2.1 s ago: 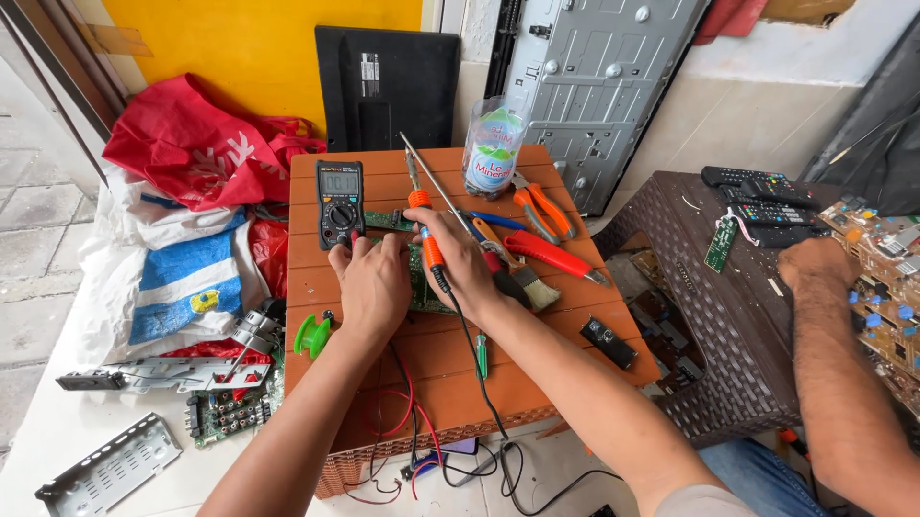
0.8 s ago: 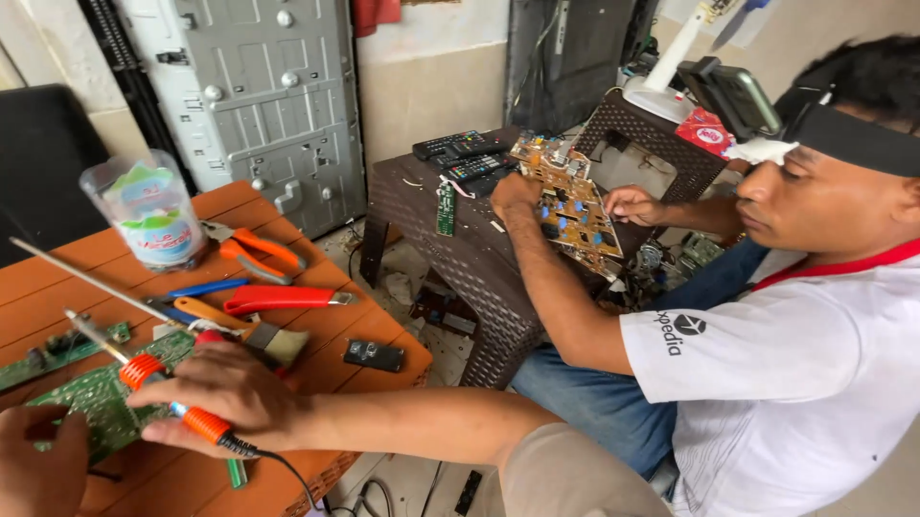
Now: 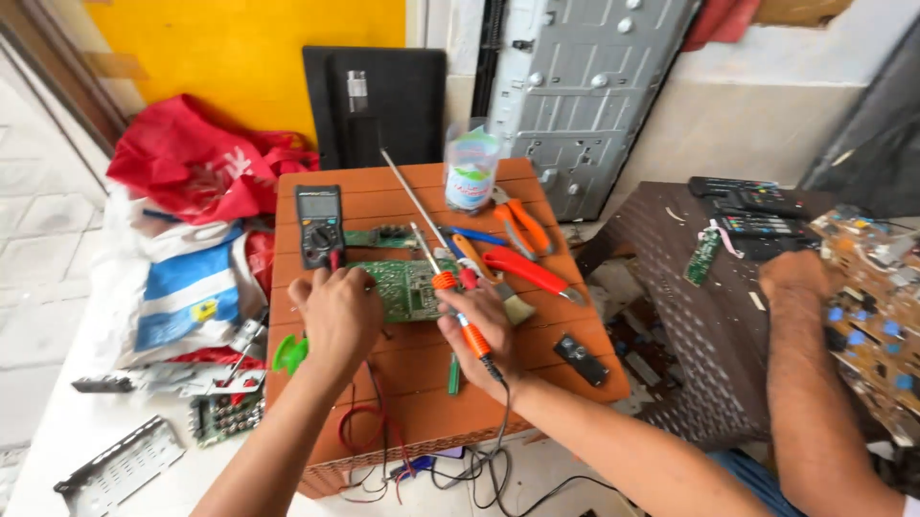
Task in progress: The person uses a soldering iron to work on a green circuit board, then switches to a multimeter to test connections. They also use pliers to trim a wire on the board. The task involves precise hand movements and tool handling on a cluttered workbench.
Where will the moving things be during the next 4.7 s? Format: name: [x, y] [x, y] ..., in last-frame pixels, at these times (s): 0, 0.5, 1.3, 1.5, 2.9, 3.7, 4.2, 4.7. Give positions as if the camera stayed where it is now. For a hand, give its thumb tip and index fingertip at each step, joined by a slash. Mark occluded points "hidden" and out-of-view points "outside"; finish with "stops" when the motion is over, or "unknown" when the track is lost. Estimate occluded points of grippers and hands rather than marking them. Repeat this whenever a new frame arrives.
orange soldering iron: [460, 312] [462, 311] [452, 331] [446, 332] [435, 338] stops
left hand: [373, 296]/[370, 292] [376, 274]/[369, 275] stops
right hand: [442, 324]/[439, 297] [445, 320]/[440, 296] [443, 333]/[436, 319] [435, 335]/[426, 321] [419, 345]/[412, 334] [425, 340]/[415, 331] stops

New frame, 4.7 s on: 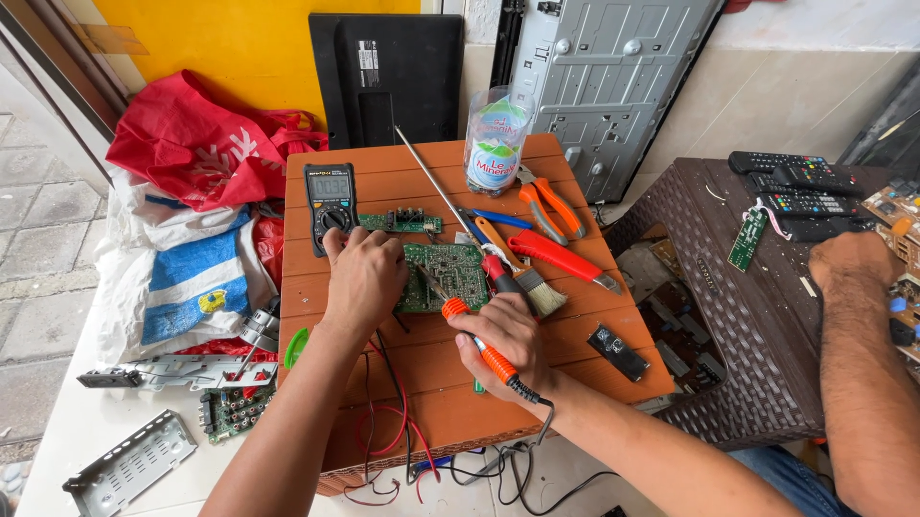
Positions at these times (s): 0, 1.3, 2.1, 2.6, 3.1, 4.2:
orange soldering iron: [473, 329] [477, 329] [483, 309] [465, 301] [430, 248] [438, 212]
right hand: [459, 334]/[449, 322] [462, 334]/[450, 324] [467, 325]/[464, 298] [449, 330]/[449, 289] [409, 278]/[402, 241] [399, 268]/[398, 212]

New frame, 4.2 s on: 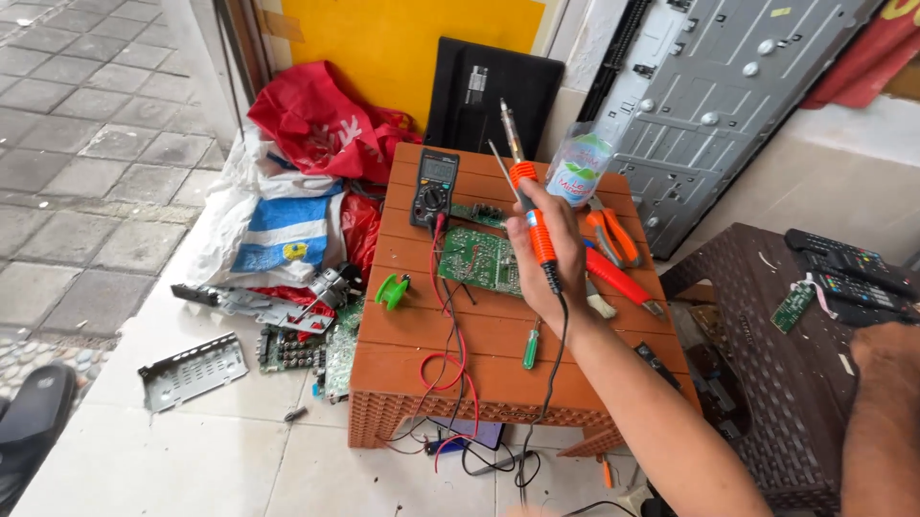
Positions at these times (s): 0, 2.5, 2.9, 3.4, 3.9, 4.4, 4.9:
orange soldering iron: [530, 203] hidden [191, 403] stops
blue-handled cutting pliers: [563, 227] [563, 227] [563, 227] [563, 227] [559, 223] [560, 205] [648, 206]
short thin red wire: hidden hidden hidden [475, 266] [471, 280] [468, 295] [471, 261]
left hand: [814, 482]/[782, 371] [453, 270]/[436, 247] [456, 289]/[442, 282] [482, 273]/[479, 268] [458, 309]/[459, 300] [475, 327]/[473, 298] [465, 270]/[467, 252]

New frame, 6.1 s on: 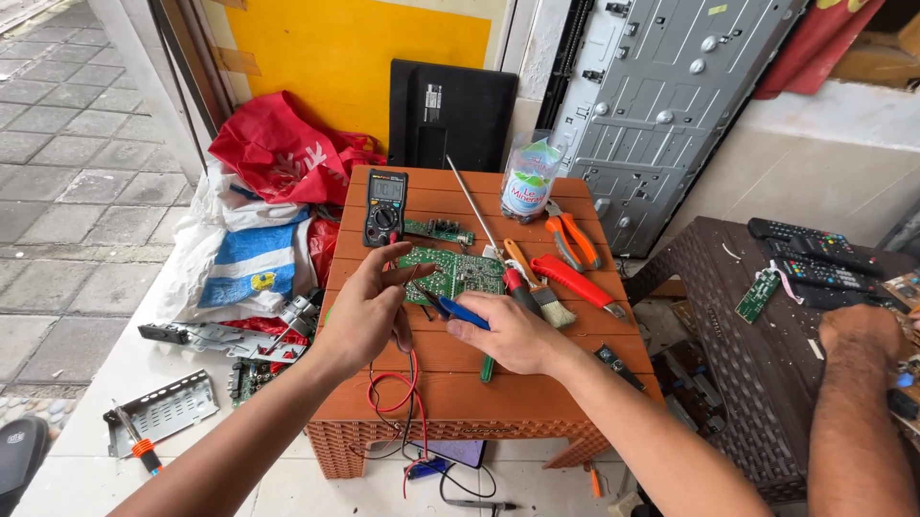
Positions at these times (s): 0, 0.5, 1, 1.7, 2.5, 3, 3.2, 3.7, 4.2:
blue-handled cutting pliers: [456, 309] [460, 307] [457, 309] [462, 273] [468, 262] [494, 263] [497, 262] [520, 241] [510, 248]
short thin red wire: [414, 283] [420, 288] [429, 297] [434, 282] [434, 282] [434, 282] [434, 282] [474, 267] [470, 275]
left hand: [395, 296]/[408, 248] [398, 292]/[412, 251] [401, 304]/[414, 270] [239, 292]/[287, 281] [294, 251]/[307, 237] [399, 361]/[414, 349] [410, 348]/[443, 336] [463, 268]/[467, 266] [467, 273]/[469, 270]
right hand: [445, 318]/[464, 335] [456, 310]/[474, 333] [452, 314]/[482, 330] [491, 277]/[494, 296] [470, 284]/[471, 260] [479, 280]/[479, 255] [478, 276]/[479, 257] [491, 258]/[496, 241] [478, 266]/[492, 251]

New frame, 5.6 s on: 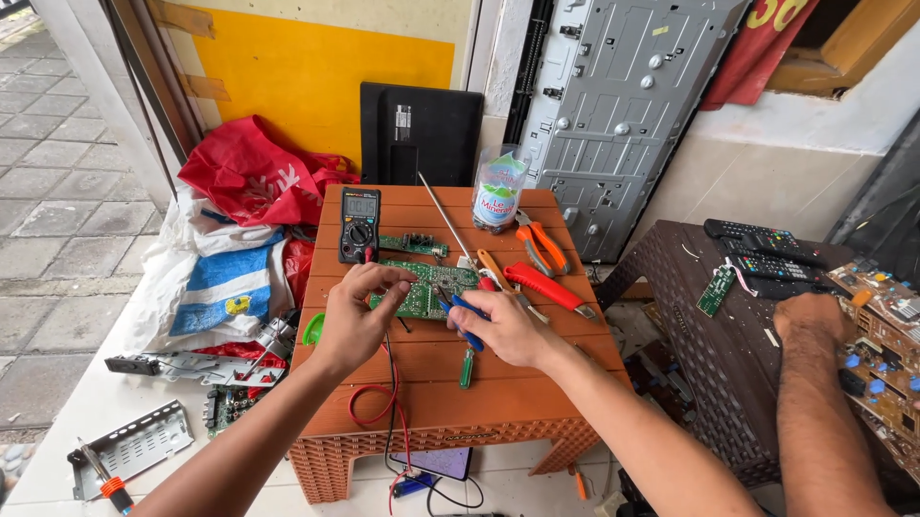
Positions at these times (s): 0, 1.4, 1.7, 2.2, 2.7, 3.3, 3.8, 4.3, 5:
blue-handled cutting pliers: [460, 312] [463, 313] [466, 319] [456, 324] stops

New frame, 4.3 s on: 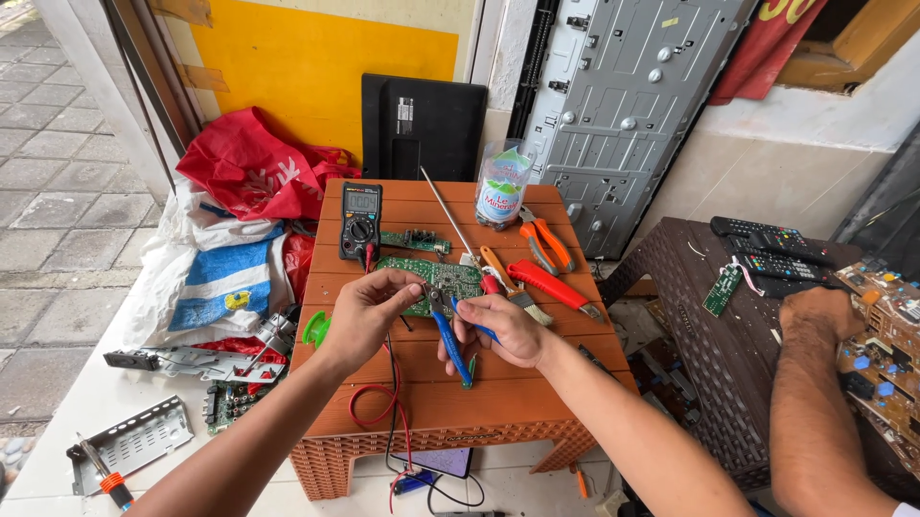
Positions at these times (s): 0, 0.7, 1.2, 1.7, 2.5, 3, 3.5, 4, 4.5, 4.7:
blue-handled cutting pliers: [453, 326] [454, 325] [451, 332] [452, 329] [470, 311] [471, 302] [469, 257] [452, 270] [441, 270] [441, 272]
short thin red wire: [427, 292] [426, 291] [421, 300] [416, 292] [430, 276] [430, 264] [415, 244] [421, 250] stops
left hand: [422, 284]/[427, 278] [420, 289]/[425, 283] [415, 299]/[428, 294] [401, 275]/[405, 281] [420, 270]/[421, 289] [414, 263]/[423, 266] [406, 247]/[418, 258] [403, 248]/[411, 251] [414, 259]/[421, 263] [414, 260]/[421, 264]
right hand: [460, 302]/[462, 339] [456, 302]/[468, 339] [448, 314]/[470, 344] [450, 309]/[471, 339] [471, 292]/[488, 324] [473, 287]/[490, 317] [466, 249]/[473, 277] [446, 277]/[440, 253] [442, 276]/[431, 261] [443, 277]/[430, 265]

